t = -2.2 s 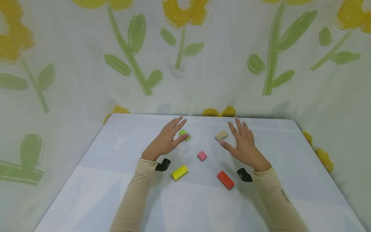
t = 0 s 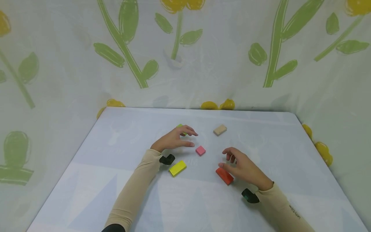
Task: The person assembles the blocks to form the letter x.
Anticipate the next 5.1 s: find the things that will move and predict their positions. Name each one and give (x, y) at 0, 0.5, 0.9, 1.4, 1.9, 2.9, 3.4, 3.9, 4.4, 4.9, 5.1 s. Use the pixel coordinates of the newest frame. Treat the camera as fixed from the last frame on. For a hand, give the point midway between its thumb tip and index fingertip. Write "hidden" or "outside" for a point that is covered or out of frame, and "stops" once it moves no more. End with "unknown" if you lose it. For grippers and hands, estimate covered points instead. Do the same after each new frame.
left hand: (194, 141) (196, 144) (196, 146) (197, 148) stops
right hand: (221, 161) (221, 167) (223, 171) (227, 179) (227, 181) (227, 184) (227, 184) (226, 183) stops

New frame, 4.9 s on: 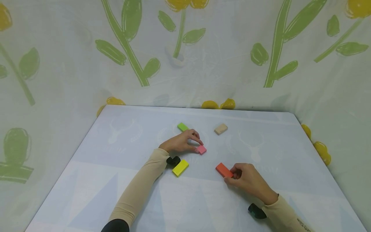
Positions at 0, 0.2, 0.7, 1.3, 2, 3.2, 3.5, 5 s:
red-orange rectangular block: (224, 171) (224, 171) (223, 170) (223, 169) (220, 166) (216, 164) (215, 162) (213, 160)
right hand: (227, 180) (227, 179) (226, 178) (225, 177) (222, 174) (218, 171) (217, 170) (214, 168)

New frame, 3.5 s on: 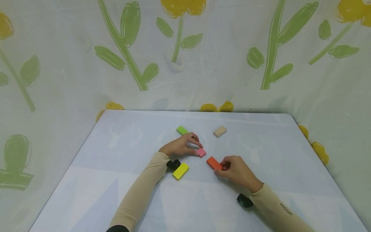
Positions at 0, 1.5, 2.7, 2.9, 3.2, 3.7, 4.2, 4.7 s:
right hand: (217, 172) (214, 169) (211, 168) stops

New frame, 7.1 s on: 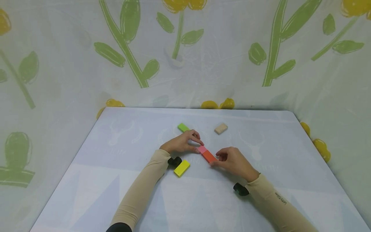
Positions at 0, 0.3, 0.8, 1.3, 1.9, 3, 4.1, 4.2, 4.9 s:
right hand: (212, 162) (215, 156) (216, 150) (213, 147) (212, 148) (208, 151) (207, 154) stops

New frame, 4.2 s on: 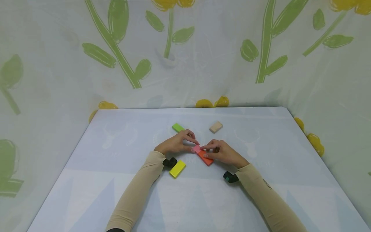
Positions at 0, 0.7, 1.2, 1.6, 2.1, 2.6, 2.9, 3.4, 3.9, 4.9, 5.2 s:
left hand: (196, 149) (196, 149) (196, 149) (196, 149) (195, 145) (186, 133) (181, 132) (172, 142) (171, 158) (175, 171) (177, 173)

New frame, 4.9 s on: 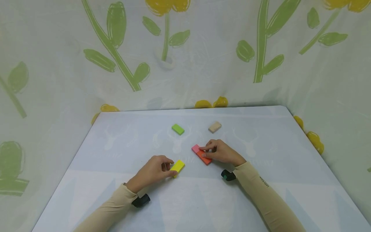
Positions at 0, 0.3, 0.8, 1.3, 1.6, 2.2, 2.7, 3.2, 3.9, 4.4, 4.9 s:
yellow rectangular block: (177, 168) (177, 168) (177, 168) (177, 168) (177, 168) (176, 168) (177, 165) (178, 163) (179, 160) (180, 159) (182, 158)
left hand: (173, 171) (175, 172) (175, 172) (175, 173) (175, 171) (174, 171) (175, 168) (175, 166) (178, 163) (179, 162) (180, 161)

